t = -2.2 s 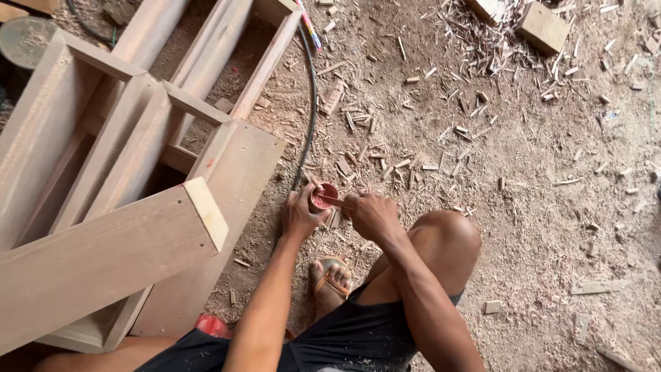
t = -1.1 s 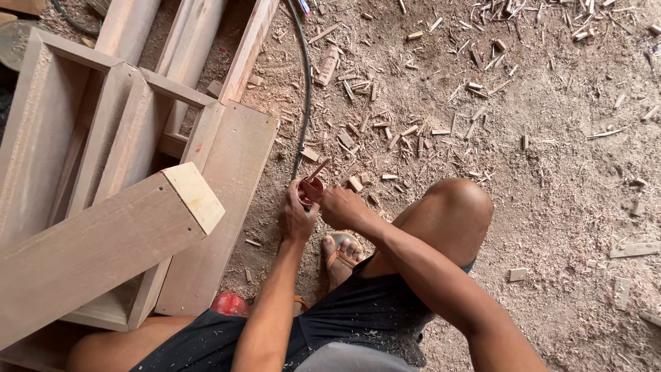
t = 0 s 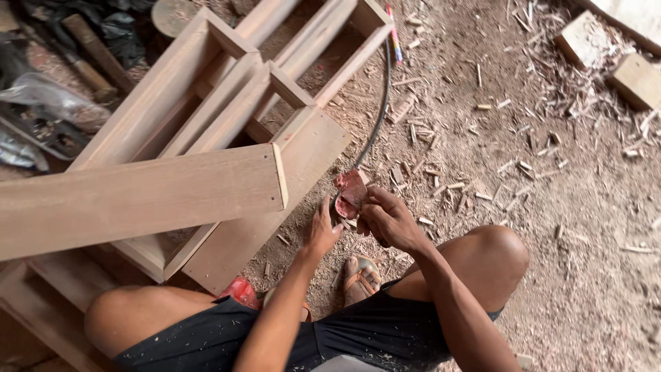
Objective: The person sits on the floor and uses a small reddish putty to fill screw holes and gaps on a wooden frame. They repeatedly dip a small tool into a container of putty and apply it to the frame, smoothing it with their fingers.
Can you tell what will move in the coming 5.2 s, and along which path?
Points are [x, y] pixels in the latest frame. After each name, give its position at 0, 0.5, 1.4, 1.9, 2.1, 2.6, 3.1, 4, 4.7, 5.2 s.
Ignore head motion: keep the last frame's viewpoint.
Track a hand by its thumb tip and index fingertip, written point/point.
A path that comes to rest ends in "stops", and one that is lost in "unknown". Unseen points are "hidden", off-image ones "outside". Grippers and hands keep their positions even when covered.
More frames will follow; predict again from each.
small cup of reddish putty: [346, 207] hidden hidden [372, 201] stops
putty knife with dark handle: [355, 191] [300, 187] [316, 178] [315, 163] [313, 149] [310, 147] [316, 137] [346, 130] [369, 75] [362, 88]
long wooden box frame: [129, 202] [97, 201] [121, 192] [123, 187] [123, 187] [124, 189] [124, 188] [274, 146] [297, 137] [313, 132]
left hand: [349, 221]/[329, 182] [209, 151]/[202, 148] [232, 128]/[227, 151] [235, 125]/[230, 145] [234, 123]/[229, 146] [235, 124]/[230, 143] [236, 124]/[231, 147] [262, 101]/[257, 122] unknown
right hand: [367, 205]/[359, 208] [311, 208]/[298, 180] [319, 193]/[302, 171] [318, 174]/[304, 155] [320, 165]/[312, 139] [316, 160]/[310, 136] [321, 152]/[310, 132] [349, 149]/[341, 124] [383, 88]/[370, 60] [381, 109]/[365, 75]

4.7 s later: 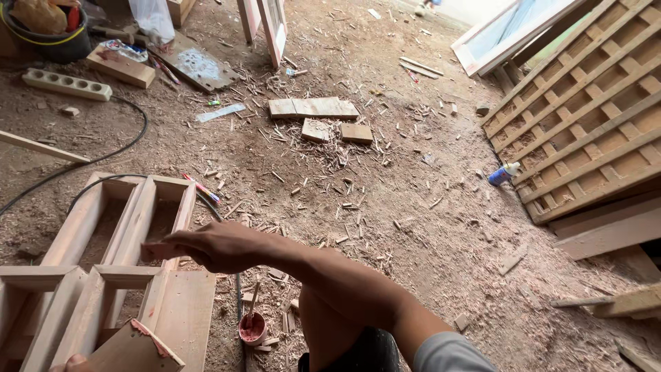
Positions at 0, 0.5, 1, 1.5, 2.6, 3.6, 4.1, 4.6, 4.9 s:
putty knife with dark handle: [161, 251] [152, 265] [132, 255] [148, 293] [191, 273] [197, 288] [193, 285] [183, 285] [170, 280]
long wooden box frame: [139, 345] [153, 328] [165, 322] [149, 317] outside outside [160, 331] [165, 309] [164, 311]
right hand: [179, 252]/[156, 241] [179, 268]/[150, 255] [168, 255]/[131, 245] [176, 285]/[146, 281] [190, 283]/[180, 287] [200, 289]/[187, 291] [190, 291]/[198, 296] [183, 299]/[171, 302] [180, 291]/[159, 286]

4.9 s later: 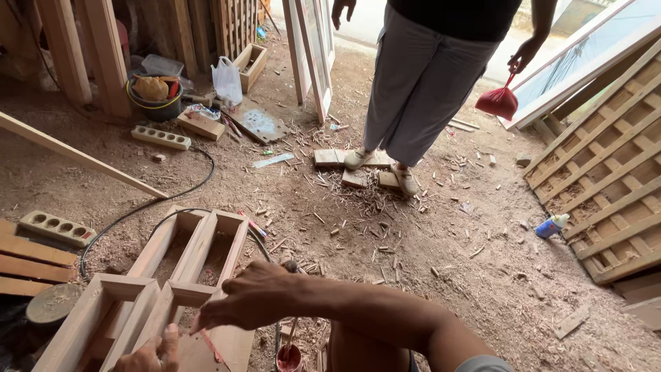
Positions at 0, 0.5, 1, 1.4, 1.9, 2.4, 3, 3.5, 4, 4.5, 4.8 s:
putty knife with dark handle: [207, 319] [226, 284] [240, 288] [243, 310] [229, 343] [238, 332] [245, 334] [246, 341] [256, 346] [254, 355] [260, 355]
long wooden box frame: [196, 353] [196, 351] [195, 348] outside outside outside outside outside outside outside outside
right hand: [214, 331]/[196, 325] [241, 297]/[227, 282] [255, 287]/[241, 289] [257, 311]/[242, 309] [243, 346]/[228, 338] [246, 343]/[234, 331] [250, 341]/[241, 335] [258, 353]/[248, 341] [262, 354]/[253, 341] [265, 368]/[255, 355] [269, 365]/[257, 349]

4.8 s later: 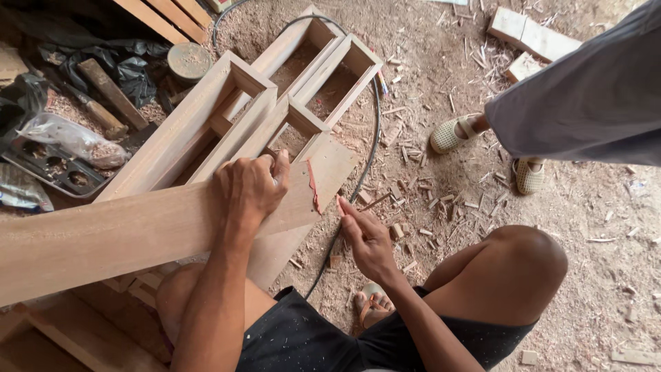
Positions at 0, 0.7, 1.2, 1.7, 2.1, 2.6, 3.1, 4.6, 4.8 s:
putty knife with dark handle: [341, 208] [325, 220] [330, 214] [331, 214] [340, 208] [330, 173] [330, 162] [362, 194] [352, 189]
left hand: [284, 152]/[274, 181] [282, 152]/[269, 183] [283, 152]/[270, 181] [284, 151]/[272, 178] [282, 152]/[272, 183] [287, 147]/[284, 174] [299, 144]/[297, 170] [290, 148]/[287, 168] [285, 151]/[276, 175]
right hand: [346, 221]/[340, 201] [333, 234]/[322, 211] [339, 233]/[335, 214] [336, 230]/[333, 213] [343, 222]/[338, 205] [330, 168]/[332, 170] [334, 158]/[333, 158] [372, 197]/[351, 190] [368, 195]/[348, 188]

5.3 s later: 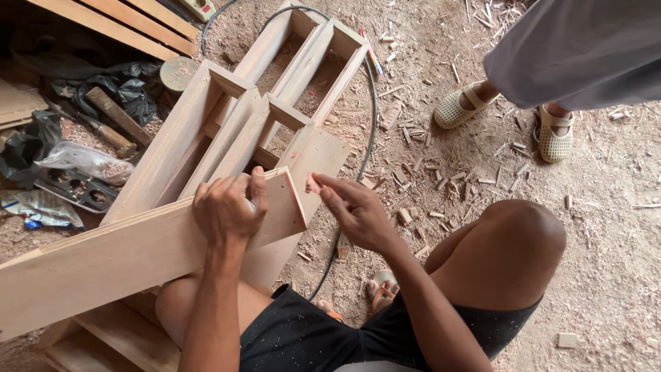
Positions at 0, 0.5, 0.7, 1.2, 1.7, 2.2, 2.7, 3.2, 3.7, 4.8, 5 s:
putty knife with dark handle: [314, 184] [299, 163] [297, 161] [299, 159] [306, 159] [310, 166] [309, 177] [309, 185] [310, 195] [319, 201] [315, 203]
long wooden box frame: [139, 253] [132, 240] [135, 240] [137, 238] [134, 243] [135, 243] [137, 241] [135, 241] [137, 240] [140, 238] [142, 238]
left hand: [257, 169]/[251, 193] [258, 151]/[253, 174] [259, 151]/[255, 176] stops
right hand: [326, 193]/[315, 177] [303, 175]/[302, 154] [303, 175]/[302, 155] [307, 172]/[305, 155] [311, 173]/[310, 155] [313, 181]/[311, 163] [314, 190]/[312, 172] [315, 198]/[313, 180] [318, 205]/[314, 186] [322, 213]/[318, 194] [321, 215]/[317, 197]

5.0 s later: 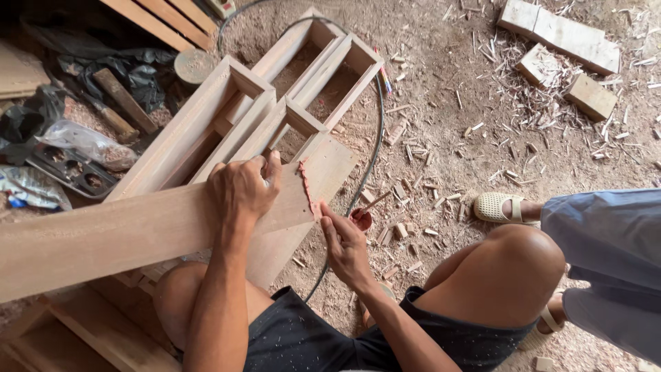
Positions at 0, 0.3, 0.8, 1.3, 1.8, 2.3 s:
putty knife with dark handle: [320, 211] [324, 212] [333, 178] [319, 164] [328, 180] [343, 223]
long wooden box frame: [143, 229] [142, 228] [143, 228] [144, 228] [153, 226] [159, 222]
left hand: [275, 152]/[265, 183] [276, 151]/[266, 180] [278, 151]/[270, 181] [284, 146]/[283, 171] stops
right hand: [325, 223]/[322, 205] [327, 227]/[325, 208] [337, 193]/[333, 175] [317, 162]/[314, 158] [335, 178]/[328, 176] [345, 225]/[333, 217]

